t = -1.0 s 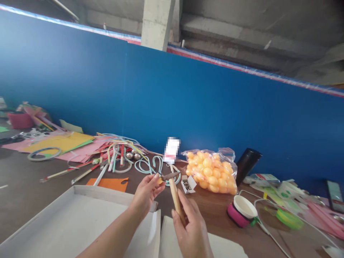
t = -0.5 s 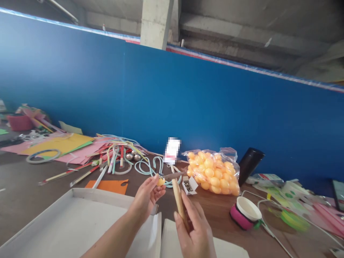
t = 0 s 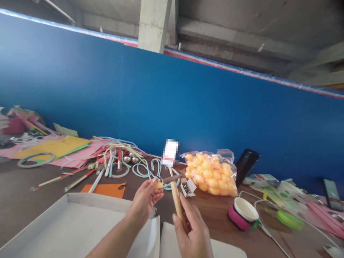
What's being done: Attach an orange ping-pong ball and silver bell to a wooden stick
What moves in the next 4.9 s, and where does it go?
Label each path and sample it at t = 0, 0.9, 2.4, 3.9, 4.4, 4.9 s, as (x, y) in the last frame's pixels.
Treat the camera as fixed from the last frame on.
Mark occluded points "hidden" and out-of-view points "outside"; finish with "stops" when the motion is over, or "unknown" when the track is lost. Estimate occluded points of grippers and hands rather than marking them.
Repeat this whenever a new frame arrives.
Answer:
wooden-handled hammer: (177, 202) (179, 203) (175, 207) (178, 205) (175, 206) (174, 208)

